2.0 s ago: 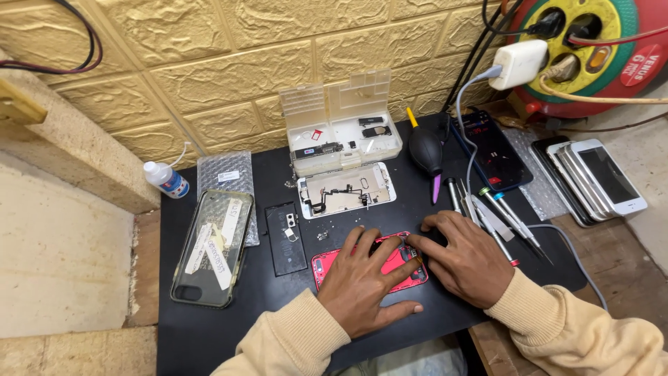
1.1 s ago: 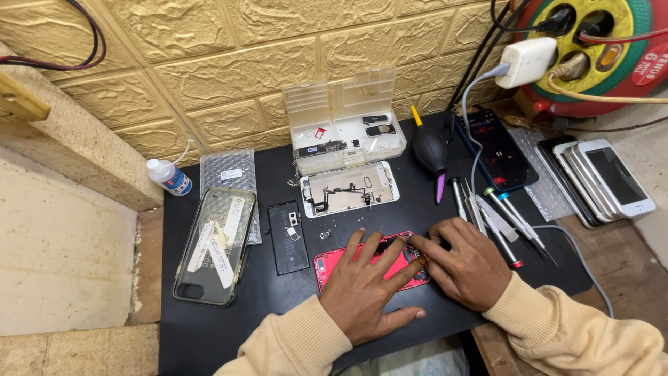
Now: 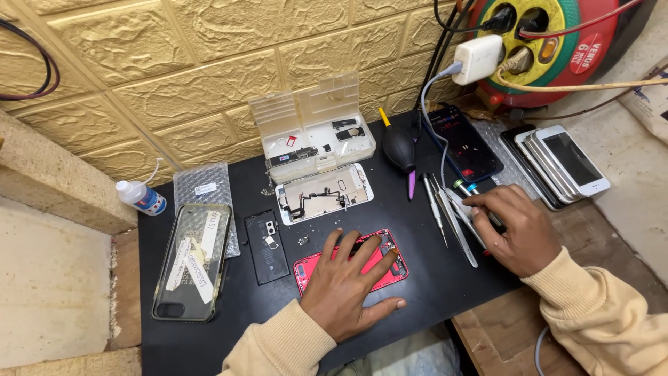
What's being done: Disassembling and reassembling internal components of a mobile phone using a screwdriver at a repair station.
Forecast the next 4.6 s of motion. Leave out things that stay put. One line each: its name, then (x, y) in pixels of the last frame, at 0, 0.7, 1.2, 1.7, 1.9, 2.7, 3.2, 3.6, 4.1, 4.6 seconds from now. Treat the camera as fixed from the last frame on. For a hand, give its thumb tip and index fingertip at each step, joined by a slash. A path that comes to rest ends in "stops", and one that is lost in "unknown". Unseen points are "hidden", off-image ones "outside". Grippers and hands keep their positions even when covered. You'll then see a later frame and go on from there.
silver screwdriver with red cap: (468, 222) (468, 222) (468, 222) (478, 210) (464, 210) (418, 190) (356, 183) (352, 186) (366, 181) (395, 183)
left hand: (407, 302)/(393, 252) (401, 297)/(394, 253) (399, 296)/(394, 253) (394, 295)/(389, 254) (389, 288)/(389, 254) (391, 287)/(389, 255) stops
right hand: (476, 208)/(468, 205) (495, 206)/(496, 202) (474, 217)/(483, 223) (469, 217)/(482, 219) (460, 220)/(454, 195) (405, 203)/(405, 200) (351, 191)/(369, 155) (350, 191)/(364, 162) (362, 183)/(382, 150) (394, 179)/(415, 151)

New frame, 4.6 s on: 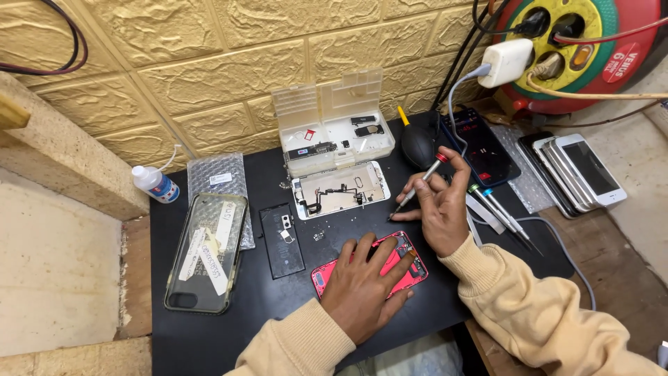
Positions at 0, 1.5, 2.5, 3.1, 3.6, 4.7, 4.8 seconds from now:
red phone back housing: (369, 270) (371, 271) (378, 277) (363, 291) (366, 295) (395, 289) (393, 288)
silver screwdriver with red cap: (419, 185) (417, 184) (431, 185) (422, 185) (416, 192) (423, 270) (424, 271)
left hand: (413, 292)/(411, 254) (415, 292)/(414, 254) (403, 315)/(385, 235) (379, 322)/(338, 276) (379, 354)/(340, 296) (351, 253)/(344, 243) (354, 249)/(346, 239)
right hand: (417, 180)/(438, 153) (414, 181)/(433, 153) (432, 179)/(456, 151) (423, 179)/(451, 164) (420, 188)/(429, 180) (415, 268)/(409, 252) (413, 269)/(409, 256)

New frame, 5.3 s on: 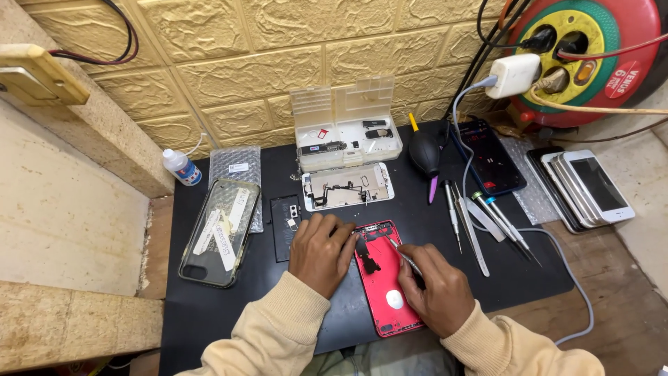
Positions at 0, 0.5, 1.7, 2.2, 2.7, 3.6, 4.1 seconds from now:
silver screwdriver with red cap: (413, 266) (412, 265) (400, 264) (406, 259) (407, 259) (404, 239) (385, 228)
left hand: (356, 232)/(353, 225) (357, 232)/(354, 225) (367, 242)/(355, 226) stops
right hand: (404, 262)/(399, 251) (402, 260)/(397, 249) (388, 262)/(394, 254) (392, 256)/(410, 266) (392, 254)/(409, 260) (395, 239)/(395, 231) (375, 226)/(374, 224)

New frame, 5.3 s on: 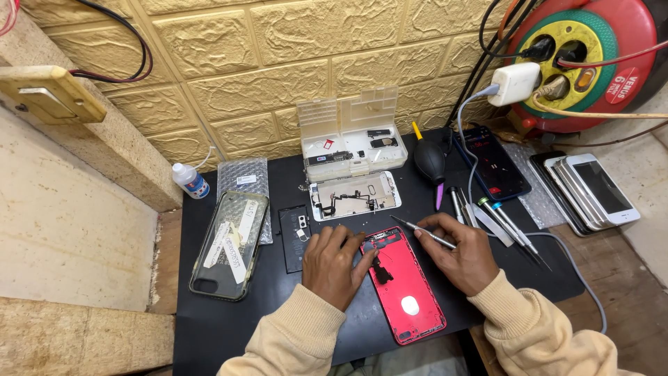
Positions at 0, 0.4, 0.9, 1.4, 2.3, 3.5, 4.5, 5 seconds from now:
silver screwdriver with red cap: (428, 234) (428, 234) (429, 234) (430, 238) (415, 265) (405, 268) stops
right hand: (418, 234)/(419, 230) (417, 236)/(418, 228) (418, 237)/(419, 229) (418, 239)/(420, 232) (403, 263)/(402, 256) (396, 264)/(400, 259) (392, 264)/(403, 267) (391, 264)/(404, 260)

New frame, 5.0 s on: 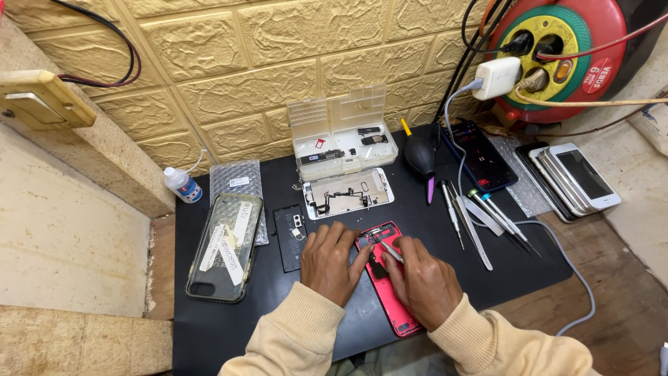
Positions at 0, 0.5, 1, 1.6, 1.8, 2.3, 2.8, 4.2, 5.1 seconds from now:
silver screwdriver with red cap: (400, 259) (400, 258) (399, 257) (401, 257) (401, 257) (404, 258) (404, 257) (407, 255) (417, 255)
left hand: (370, 243)/(358, 233) (370, 244)/(358, 234) (370, 243)/(358, 233) (370, 244)/(357, 234) (370, 244)/(358, 233) (370, 244)/(358, 233) (370, 244)/(358, 234) (370, 243)/(357, 233) (381, 251)/(364, 238)
right hand: (385, 257)/(398, 253) (387, 255)/(402, 264) (383, 255)/(402, 258) (383, 256)/(401, 256) (390, 251)/(403, 259) (387, 252)/(403, 255) (388, 250)/(404, 258) (389, 247)/(403, 255) (400, 244)/(407, 254)

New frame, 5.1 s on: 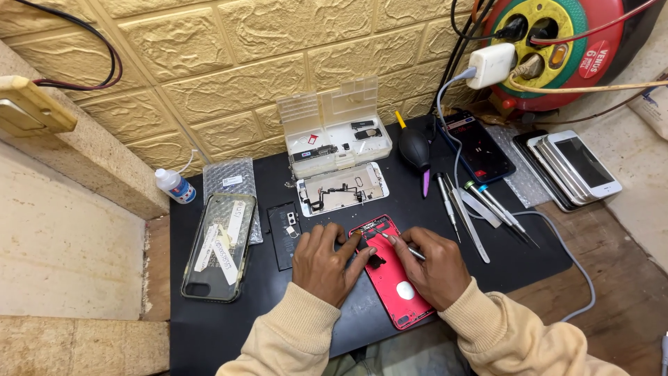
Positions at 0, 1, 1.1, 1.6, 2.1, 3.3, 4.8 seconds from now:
red phone back housing: (392, 272) (393, 271) (393, 271) (393, 272) (392, 271) (393, 273) (375, 273)
silver screwdriver with red cap: (411, 251) (404, 249) (404, 249) (403, 250) (403, 249) (409, 227) (403, 235)
left hand: (374, 248)/(357, 235) (376, 251)/(357, 232) (376, 251)/(359, 232) (375, 252)/(359, 233) (375, 251)/(359, 234) (376, 254)/(361, 234) (402, 306)/(360, 244)
right hand: (393, 241)/(401, 250) (385, 242)/(398, 249) (384, 243)/(397, 250) (386, 242)/(396, 249) (385, 240)/(398, 248) (410, 220)/(405, 235) (406, 242)/(390, 226)

